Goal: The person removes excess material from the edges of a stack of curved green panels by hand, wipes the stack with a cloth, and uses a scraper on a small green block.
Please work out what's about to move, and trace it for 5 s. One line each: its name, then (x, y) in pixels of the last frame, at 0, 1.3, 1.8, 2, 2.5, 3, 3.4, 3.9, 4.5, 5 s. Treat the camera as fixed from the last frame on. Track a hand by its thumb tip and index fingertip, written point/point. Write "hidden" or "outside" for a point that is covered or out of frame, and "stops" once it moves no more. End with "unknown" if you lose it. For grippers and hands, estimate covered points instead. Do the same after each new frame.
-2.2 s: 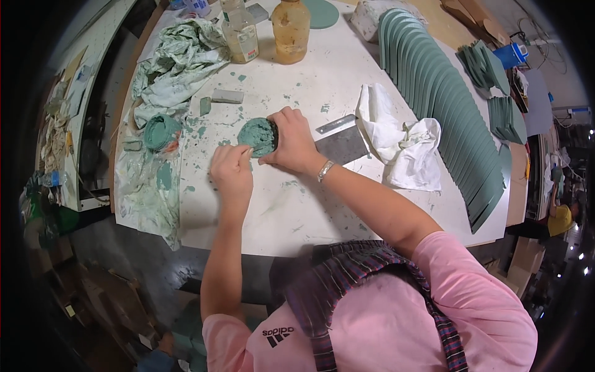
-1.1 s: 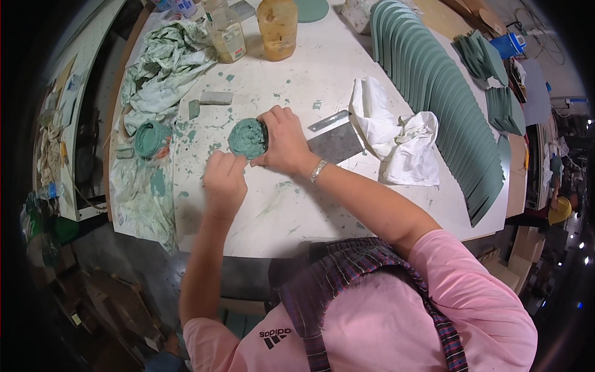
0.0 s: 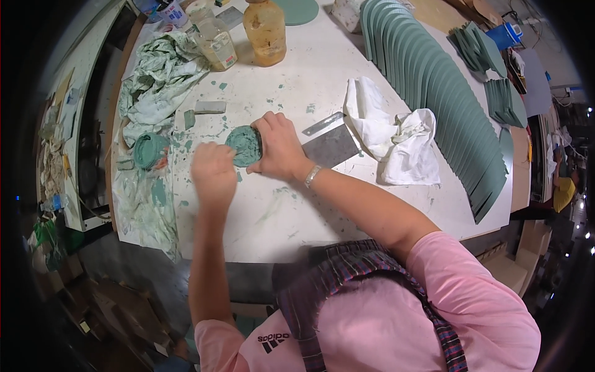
thin paste-coated metal spatula: (235, 152) (244, 158) (229, 151) (230, 148) (227, 153) (235, 145) (232, 155) (223, 158) (221, 154) (225, 145)
left hand: (231, 152)/(230, 152) (239, 156)/(238, 159) (220, 148)/(219, 151) (224, 148)/(223, 150) (223, 149)/(221, 152) (230, 139)/(228, 144) (230, 155)/(229, 156) (218, 156)/(215, 159) (210, 155)/(207, 157) (218, 140)/(214, 142)

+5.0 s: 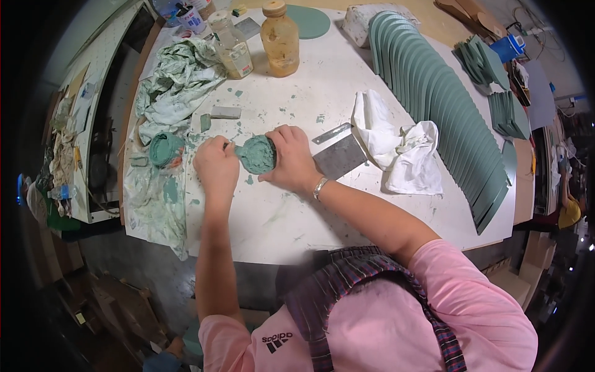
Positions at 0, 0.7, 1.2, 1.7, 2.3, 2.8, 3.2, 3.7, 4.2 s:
thin paste-coated metal spatula: (237, 151) (244, 157) (244, 160) (260, 170) (249, 164) (247, 156) stops
left hand: (230, 145)/(226, 147) (243, 157)/(241, 159) (241, 159)/(240, 161) (259, 176)/(260, 176) (245, 164)/(243, 165) (244, 157)/(241, 159) (240, 155)/(238, 158) stops

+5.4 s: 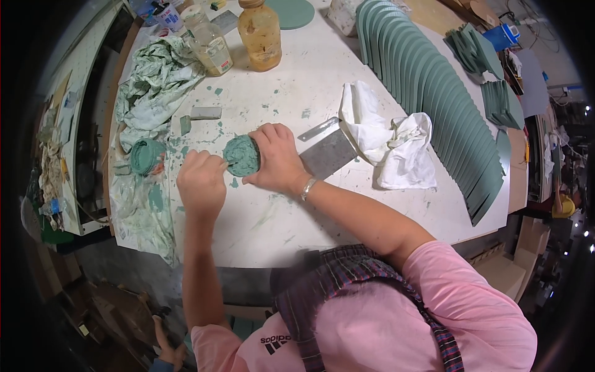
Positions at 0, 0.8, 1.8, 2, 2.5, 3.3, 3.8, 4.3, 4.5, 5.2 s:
left hand: (221, 162)/(219, 166) (222, 161)/(219, 164) (222, 158)/(217, 163) (222, 159)/(218, 164) (225, 158)/(221, 164) (227, 176)/(226, 171) (225, 182)/(223, 178) (224, 181)/(225, 183) (217, 175)/(217, 178) (216, 176)/(217, 178)

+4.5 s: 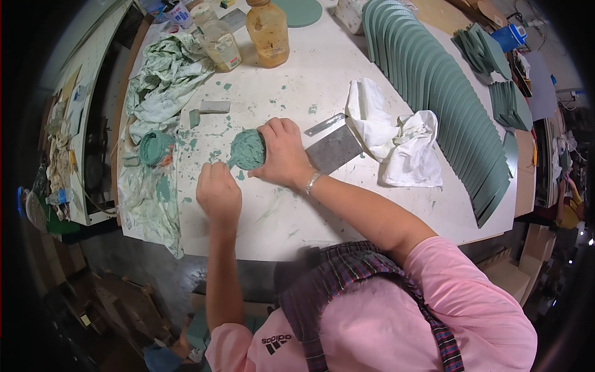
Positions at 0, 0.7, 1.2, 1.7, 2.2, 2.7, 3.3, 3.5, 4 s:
thin paste-coated metal spatula: (231, 165) (229, 165) (245, 168) (243, 169) (238, 166) (236, 166) (246, 169) (251, 169) (244, 171)
left hand: (225, 167)/(225, 169) (225, 168)/(226, 170) (241, 170)/(239, 173) (239, 172)/(237, 179) (232, 166)/(229, 172) (233, 166)/(232, 171) (245, 179)/(246, 186) (249, 178)/(251, 185) (240, 173)/(239, 182)

